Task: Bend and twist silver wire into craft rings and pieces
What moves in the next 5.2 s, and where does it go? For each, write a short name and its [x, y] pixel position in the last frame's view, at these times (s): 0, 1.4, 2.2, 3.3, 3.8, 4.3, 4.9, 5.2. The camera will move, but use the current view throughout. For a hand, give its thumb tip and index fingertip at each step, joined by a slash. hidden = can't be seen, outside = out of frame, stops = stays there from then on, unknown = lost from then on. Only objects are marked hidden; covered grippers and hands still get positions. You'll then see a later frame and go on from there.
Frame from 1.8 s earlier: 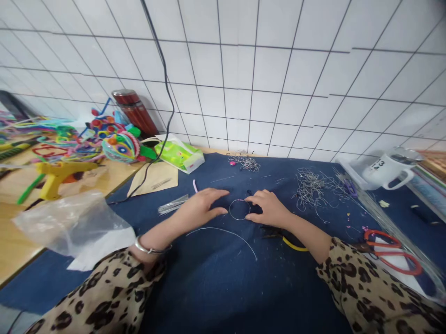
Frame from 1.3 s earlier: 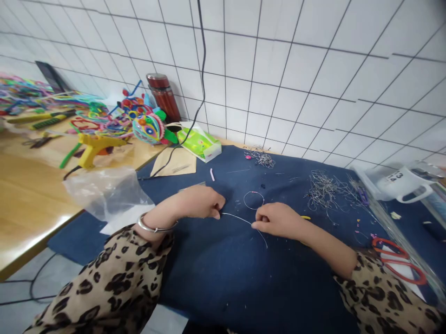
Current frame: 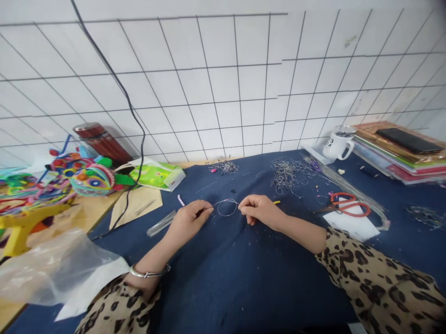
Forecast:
curved silver wire: [226, 200] [227, 197] [225, 195] [225, 191] [226, 192] [227, 204] stops
left hand: [211, 210]/[213, 213] [222, 210]/[225, 213] [213, 205]/[214, 212] [226, 215]/[226, 218] [210, 208]/[213, 197] [213, 219]/[225, 207] [217, 230]/[229, 222] [221, 226]/[229, 221]

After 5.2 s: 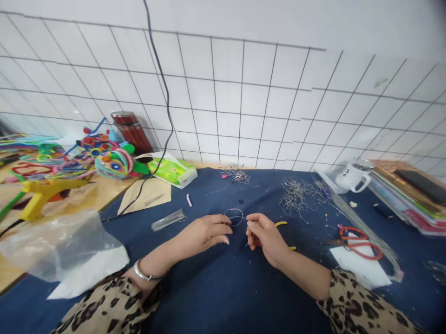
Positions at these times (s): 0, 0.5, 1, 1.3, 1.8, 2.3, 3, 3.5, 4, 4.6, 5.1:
curved silver wire: [236, 217] [237, 219] [229, 220] [231, 227] [260, 201] [262, 196] [278, 204] stops
left hand: [228, 239]/[236, 235] [236, 245]/[243, 241] [241, 250]/[245, 251] [241, 251]/[243, 252] [261, 243]/[264, 240] [254, 234]/[263, 233] [257, 250]/[272, 258] [263, 253]/[273, 260] stops
right hand: [251, 221]/[249, 219] [255, 219]/[247, 217] [248, 227]/[240, 222] [244, 235]/[235, 230] [266, 210]/[259, 204] [265, 207]/[258, 203] [283, 211]/[280, 211] [338, 209]/[338, 205] [333, 207]/[333, 205] unknown

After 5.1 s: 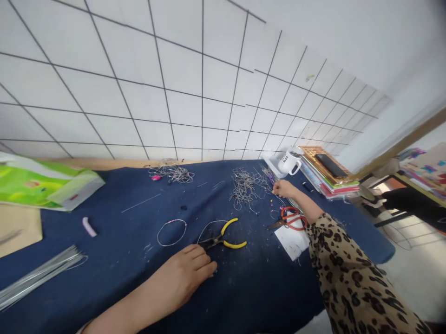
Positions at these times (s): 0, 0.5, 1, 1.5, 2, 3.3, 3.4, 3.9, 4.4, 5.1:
long straight silver wire: [282, 199] [287, 195] [294, 193] [295, 192] hidden [257, 188] [255, 187] [223, 204] [194, 221] [182, 224]
left hand: [209, 270]/[218, 274] [208, 271]/[220, 273] [207, 271]/[220, 273] [209, 272]/[218, 273] [224, 270]/[227, 267] [240, 193]/[247, 188] [236, 192]/[244, 186] [201, 210]/[211, 201] [169, 233]/[182, 220] [164, 235]/[178, 222]
right hand: [272, 194]/[272, 192] [278, 187]/[277, 183] [287, 183]/[283, 181] [291, 183]/[288, 183] unknown

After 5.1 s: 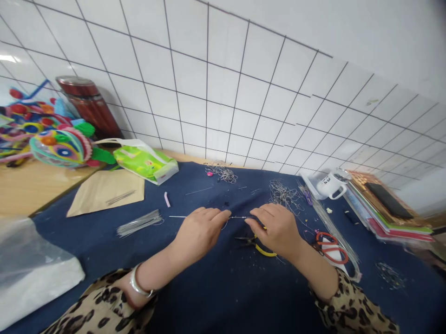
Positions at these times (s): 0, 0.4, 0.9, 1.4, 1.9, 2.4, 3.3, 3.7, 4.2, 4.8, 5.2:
long straight silver wire: [236, 217] [237, 218] [239, 219] [238, 221] [239, 225] [240, 224] [238, 230] [238, 231] [234, 217] [239, 207] [269, 194]
left hand: [221, 222]/[231, 215] [221, 222]/[231, 215] [221, 223]/[231, 216] [223, 224]/[233, 218] [224, 228]/[235, 222] [225, 228]/[234, 221] [229, 234]/[236, 229] [231, 234]/[236, 230] [217, 210]/[223, 201] [213, 208]/[215, 207] [255, 230]/[253, 231]
right hand: [250, 221]/[252, 216] [257, 222]/[256, 213] [260, 222]/[256, 219] [254, 226]/[251, 219] [251, 228]/[246, 225] [255, 228]/[253, 217] [244, 234]/[242, 234] [241, 236]/[239, 236] [248, 224]/[240, 220] [263, 212]/[256, 211] [286, 202]/[279, 199]

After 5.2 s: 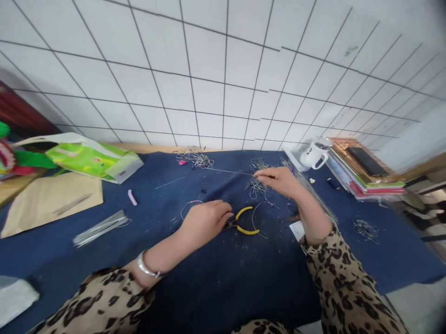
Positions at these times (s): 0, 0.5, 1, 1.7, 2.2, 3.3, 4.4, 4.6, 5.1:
curved silver wire: [256, 208] [267, 207] [229, 174] [174, 193] [186, 207] [205, 214] [196, 202] stops
long straight silver wire: [244, 173] [257, 169] [256, 166] [209, 194] [207, 199] [210, 207] stops
left hand: [230, 213]/[231, 213] [260, 213]/[256, 212] [226, 188]/[225, 194] [195, 198]/[201, 198] [202, 206]/[207, 203] [203, 206]/[206, 203] [178, 192]/[181, 186] [175, 191]/[178, 185] [176, 192]/[177, 185]
right hand: [262, 178]/[255, 177] [273, 175]/[264, 172] [268, 174]/[260, 170] [226, 202]/[220, 200] [222, 206]/[217, 202] [216, 212]/[212, 217] [229, 206]/[228, 209] [229, 206]/[229, 211] [226, 209]/[228, 215]

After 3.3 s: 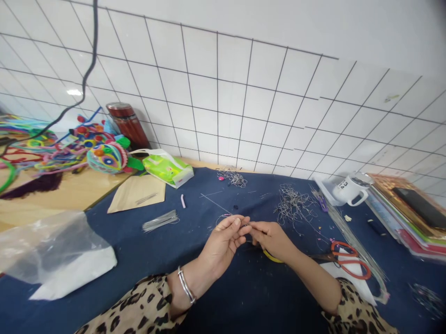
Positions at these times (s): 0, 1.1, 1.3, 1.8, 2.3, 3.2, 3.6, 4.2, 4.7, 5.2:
curved silver wire: [240, 228] [234, 216] [234, 215] [232, 217] [232, 217] [231, 216] [232, 215] [228, 215] [230, 215] [232, 217]
left hand: [241, 221]/[242, 218] [225, 204]/[225, 199] [222, 203]/[223, 199] [222, 204]/[222, 199] [221, 203]/[220, 199] [219, 203]/[218, 201] [218, 202]/[217, 201] [214, 199]/[213, 196] [214, 199]/[211, 201] [216, 201]/[214, 202]
right hand: [250, 229]/[244, 233] [260, 226]/[257, 229] [259, 227]/[258, 231] [257, 229]/[257, 235] [256, 230]/[256, 236] [255, 228]/[253, 229] [255, 227]/[252, 230] [255, 231]/[252, 233] [255, 228]/[252, 229] [259, 230]/[253, 227]

